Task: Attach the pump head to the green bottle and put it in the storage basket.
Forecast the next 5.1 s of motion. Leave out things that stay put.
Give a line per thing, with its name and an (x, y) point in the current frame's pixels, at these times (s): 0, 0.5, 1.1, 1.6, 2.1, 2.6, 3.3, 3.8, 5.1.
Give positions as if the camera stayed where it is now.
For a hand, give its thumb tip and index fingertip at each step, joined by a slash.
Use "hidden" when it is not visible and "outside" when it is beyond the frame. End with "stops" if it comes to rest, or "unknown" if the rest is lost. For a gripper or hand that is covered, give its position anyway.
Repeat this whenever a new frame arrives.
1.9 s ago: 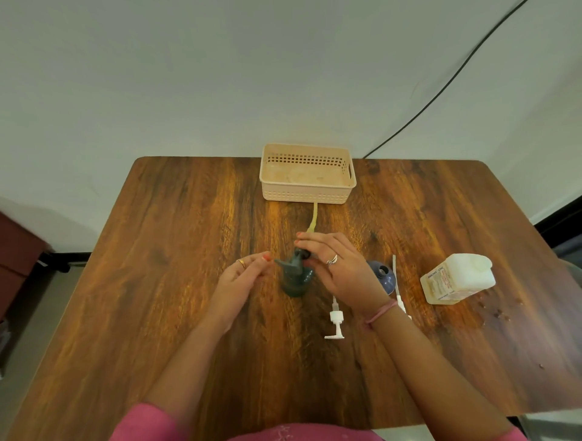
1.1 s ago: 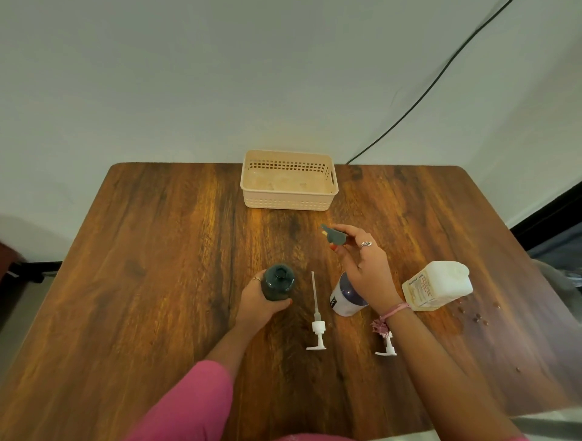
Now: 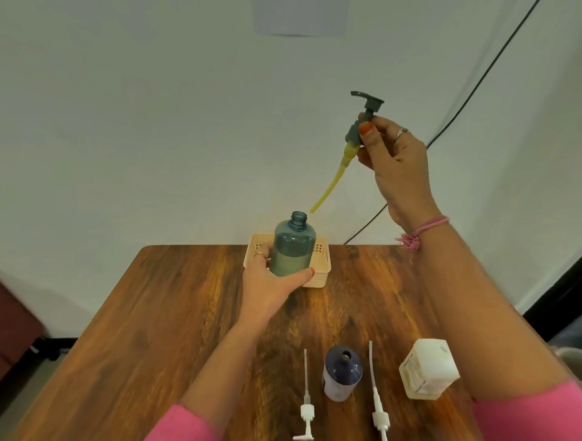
green translucent bottle: (293, 248) (299, 240) (301, 229) (303, 224) (303, 222) (304, 225) (306, 227) (307, 228) (298, 234)
dark green pump head with yellow tube: (357, 133) (353, 124) (319, 159) (314, 176) (315, 176) (318, 181) (320, 184) (321, 185) (308, 195)
left hand: (312, 270)/(285, 241) (319, 262)/(288, 232) (322, 251)/(289, 220) (326, 242)/(290, 214) (328, 241)/(293, 213) (329, 244)/(294, 214) (331, 245)/(294, 217) (329, 246)/(295, 216) (321, 253)/(290, 225)
right hand: (367, 126)/(358, 119) (361, 118)/(352, 112) (322, 154)/(316, 148) (317, 173)/(310, 164) (319, 188)/(311, 165) (309, 192)/(310, 177) (320, 194)/(311, 176) (310, 197)/(309, 184) (311, 207)/(301, 195)

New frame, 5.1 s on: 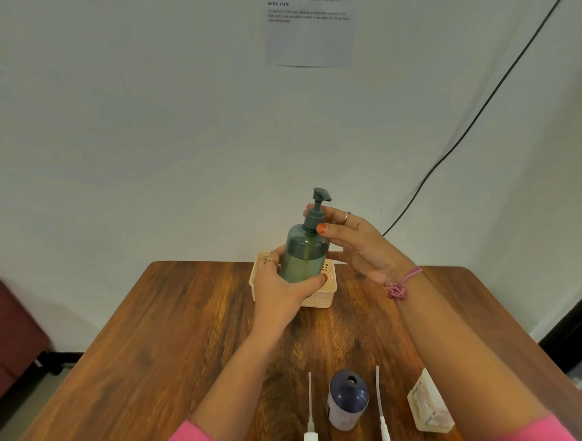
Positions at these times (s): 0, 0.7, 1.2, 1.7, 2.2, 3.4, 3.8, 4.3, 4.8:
green translucent bottle: (304, 256) (308, 260) (307, 262) (304, 265) (302, 267) (282, 261) (275, 270) stops
dark green pump head with yellow tube: (314, 217) (319, 221) (319, 223) (311, 228) (309, 229) (285, 242) (278, 255) stops
left hand: (327, 275)/(296, 246) (330, 280)/(301, 250) (332, 281)/(304, 255) (325, 285)/(299, 257) (320, 285)/(293, 258) (244, 275)/(236, 264) (240, 288)/(238, 280) (241, 294)/(239, 286) (244, 309)/(243, 300)
right hand: (317, 229)/(307, 217) (310, 233)/(309, 222) (310, 232)/(310, 223) (305, 241)/(300, 228) (298, 244)/(298, 229) (270, 263)/(288, 250) (265, 273)/(281, 261) (265, 280)/(282, 267) (283, 283)/(291, 270)

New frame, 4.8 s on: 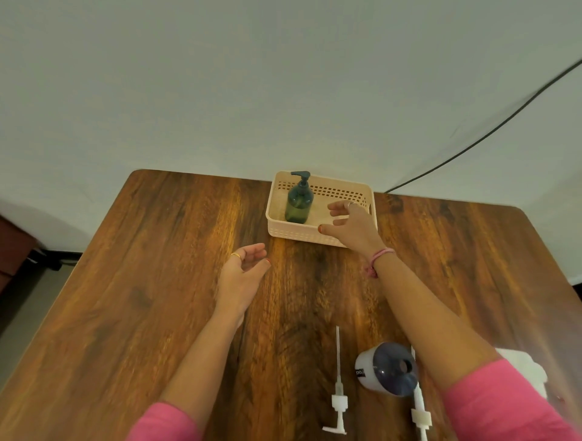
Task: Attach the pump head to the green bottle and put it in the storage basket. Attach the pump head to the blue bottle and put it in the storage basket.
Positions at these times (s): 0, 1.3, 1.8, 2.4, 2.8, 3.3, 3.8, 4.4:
blue bottle with pale label: (386, 369) (386, 369) (386, 369) (384, 368) (402, 354) (408, 305) (425, 285) (431, 269)
white pump head with straight tube: (339, 402) (335, 398) (402, 349) (502, 297) (573, 260) outside (576, 166) (512, 179)
left hand: (266, 262)/(265, 248) (312, 382)/(311, 361) (354, 395)/(333, 357) (414, 402)/(379, 350) (442, 383)/(396, 331) (460, 338)/(399, 274) (484, 317)/(427, 247) (503, 300)/(427, 220)
right hand: (319, 228)/(329, 209) (351, 420)/(328, 401) (417, 378)/(421, 350) (529, 322)/(530, 297) outside outside outside (575, 192)/(539, 158)

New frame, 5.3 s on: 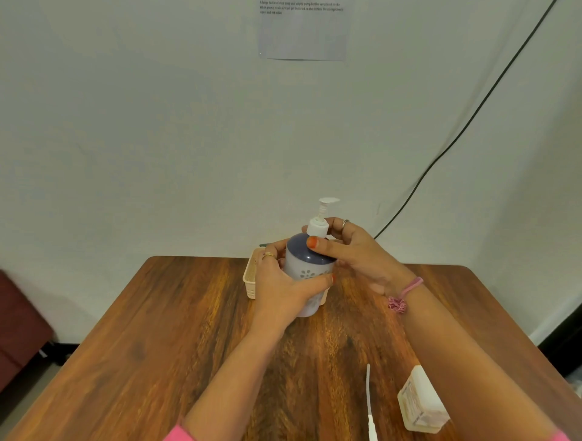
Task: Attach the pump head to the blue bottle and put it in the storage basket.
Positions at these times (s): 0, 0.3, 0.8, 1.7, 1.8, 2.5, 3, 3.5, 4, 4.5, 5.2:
blue bottle with pale label: (308, 271) (310, 272) (309, 273) (309, 273) (308, 273) (308, 277) (306, 277) (309, 273) (312, 258) (309, 259) (305, 269)
white pump head with straight tube: (318, 226) (321, 227) (317, 230) (318, 230) (318, 230) (316, 238) (315, 239) (316, 241) (317, 236) (310, 243) (306, 254)
left hand: (333, 277)/(297, 241) (335, 278)/(298, 241) (333, 278)/(298, 244) (333, 278)/(298, 244) (334, 278)/(298, 245) (332, 283)/(296, 248) (329, 284)/(297, 250) (319, 286)/(299, 248) (303, 266)/(291, 248) (283, 273)/(280, 265) (282, 285)/(280, 278)
right hand: (313, 241)/(307, 227) (315, 238)/(314, 223) (307, 241)/(303, 222) (302, 243)/(298, 232) (299, 240)/(301, 231) (310, 248)/(299, 235) (305, 246)/(306, 237) (308, 281)/(311, 241) (304, 259)/(321, 237) (297, 259)/(316, 246) (296, 271)/(312, 259)

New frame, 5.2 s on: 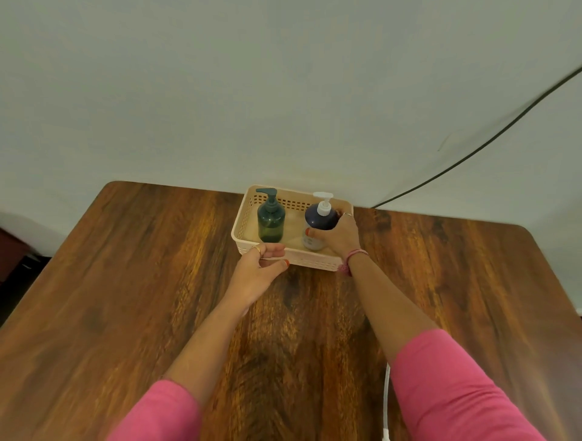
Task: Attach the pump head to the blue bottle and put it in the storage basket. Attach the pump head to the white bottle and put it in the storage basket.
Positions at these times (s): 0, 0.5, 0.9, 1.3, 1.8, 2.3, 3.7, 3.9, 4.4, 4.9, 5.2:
white square bottle: outside outside outside outside outside (481, 438) (428, 417) (428, 413) (425, 418) (416, 427) outside
white pump head with long curved tube: (386, 427) (386, 427) (386, 427) outside (478, 427) outside (491, 309) (462, 307) (453, 314) (440, 315) (438, 317)
left hand: (286, 260)/(285, 246) (298, 315)/(298, 295) (330, 387)/(330, 364) (357, 423)/(355, 396) (391, 421)/(384, 381) outside/(470, 389) outside/(442, 352) outside/(439, 337) outside/(435, 336) outside/(425, 345) outside/(433, 367)
right hand: (308, 230)/(331, 211) (340, 286)/(358, 259) (392, 426)/(378, 402) outside outside outside outside/(546, 357) (551, 420)/(507, 348) outside/(487, 356) outside/(462, 342) outside/(441, 353)

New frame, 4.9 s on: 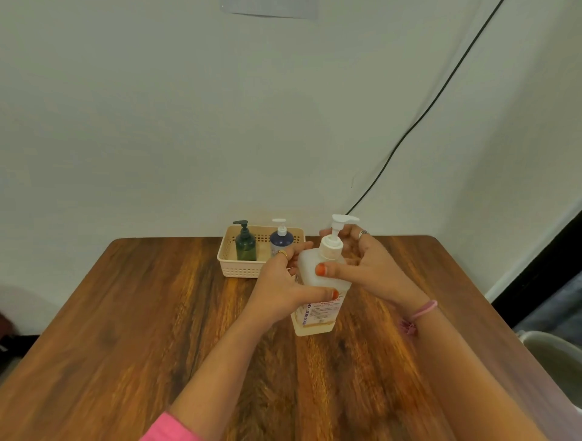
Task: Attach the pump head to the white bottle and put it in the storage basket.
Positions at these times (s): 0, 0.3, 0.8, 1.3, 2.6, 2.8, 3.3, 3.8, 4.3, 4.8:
right hand: (320, 267)/(323, 234) (315, 264)/(317, 242) (317, 264)/(318, 243) (327, 249)/(322, 233) (316, 263)/(318, 230) (322, 261)/(321, 229) (318, 257)/(322, 230) (320, 260)/(316, 234) (317, 261)/(310, 237) (311, 263)/(315, 241)

